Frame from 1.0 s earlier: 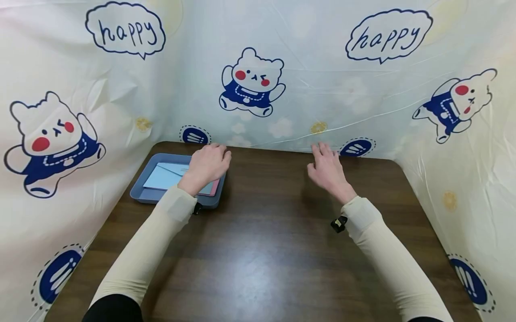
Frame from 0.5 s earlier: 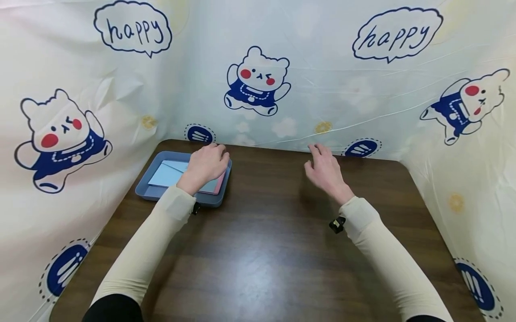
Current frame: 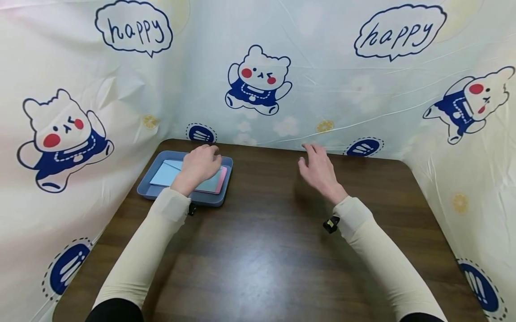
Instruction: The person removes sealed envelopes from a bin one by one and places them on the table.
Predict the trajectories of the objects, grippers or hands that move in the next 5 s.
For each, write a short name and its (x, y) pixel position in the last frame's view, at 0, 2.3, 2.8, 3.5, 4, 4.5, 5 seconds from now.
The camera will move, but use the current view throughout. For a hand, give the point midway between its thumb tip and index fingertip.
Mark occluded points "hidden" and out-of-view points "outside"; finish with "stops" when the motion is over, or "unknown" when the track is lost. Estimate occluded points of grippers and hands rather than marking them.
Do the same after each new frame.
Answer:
left hand: (211, 154) (163, 163) (166, 169) (165, 165) (167, 167) (166, 169) (167, 174)
right hand: (294, 151) (210, 174) (204, 178) (208, 175) (202, 178) (209, 172) (206, 175)

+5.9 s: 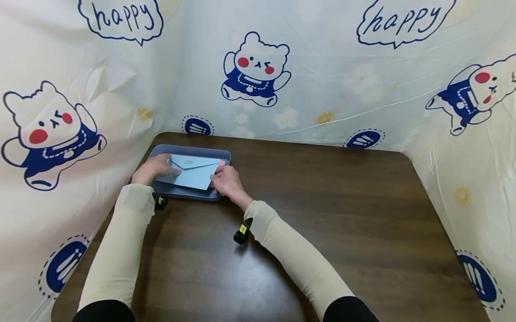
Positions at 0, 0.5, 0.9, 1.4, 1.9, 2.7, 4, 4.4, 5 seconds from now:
light blue envelope: (186, 172) (188, 171) (194, 169) (198, 169) (204, 168) (213, 169) (225, 168) (228, 168) (231, 167)
left hand: (164, 164) (166, 164) (168, 162) (170, 162) (174, 161) (183, 163) (203, 174) (215, 194) (212, 192)
right hand: (202, 177) (204, 175) (213, 173) (219, 172) (225, 172) (235, 176) (247, 173) (250, 173) (253, 171)

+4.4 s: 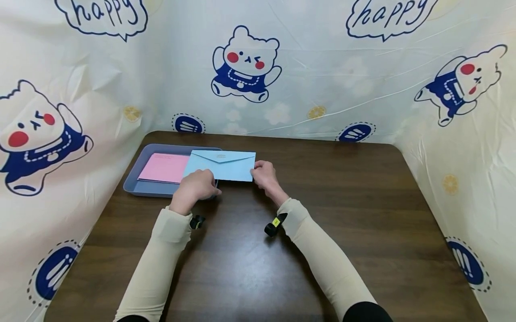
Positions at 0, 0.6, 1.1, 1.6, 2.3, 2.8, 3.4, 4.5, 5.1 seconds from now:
light blue envelope: (221, 165) (224, 165) (229, 165) (236, 163) (244, 160) (252, 158) (256, 156) (261, 158) (259, 159)
right hand: (243, 170) (246, 168) (252, 167) (259, 166) (268, 162) (275, 161) (278, 160) stops

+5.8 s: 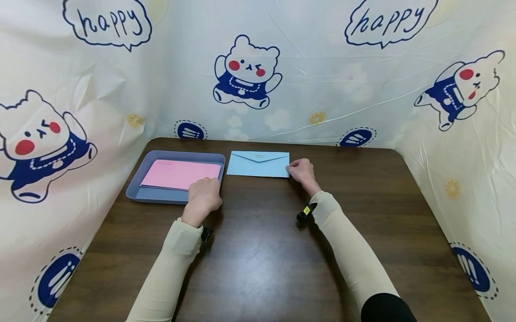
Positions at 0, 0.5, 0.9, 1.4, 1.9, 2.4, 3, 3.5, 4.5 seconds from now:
right hand: (280, 167) (281, 167) (273, 173) (268, 179) (268, 179) (267, 175) (267, 171) stops

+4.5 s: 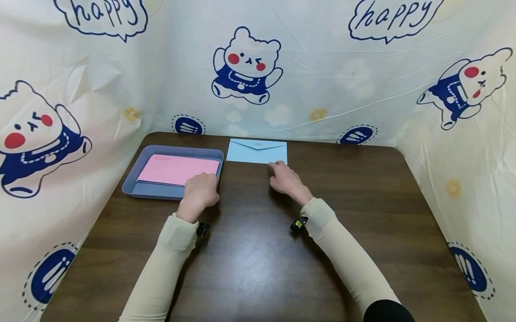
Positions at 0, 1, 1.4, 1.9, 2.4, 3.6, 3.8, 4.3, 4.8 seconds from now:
left hand: (205, 193) (206, 196) (206, 191) (189, 175) (164, 164) (156, 165) (156, 166) (151, 161) (151, 163)
right hand: (263, 169) (254, 170) (244, 171) (230, 166) (218, 162) (202, 164) (200, 165) (194, 168) (193, 166)

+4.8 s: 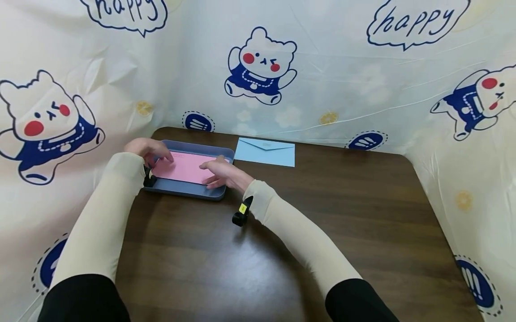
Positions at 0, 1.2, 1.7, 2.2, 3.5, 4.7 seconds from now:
pink envelope: (187, 168) (188, 167) (187, 165) (187, 166) (191, 165) (198, 167)
left hand: (161, 158) (162, 158) (162, 159) (161, 160) (163, 158) (191, 168)
right hand: (202, 163) (205, 164) (205, 168) (206, 172) (215, 173) (221, 173)

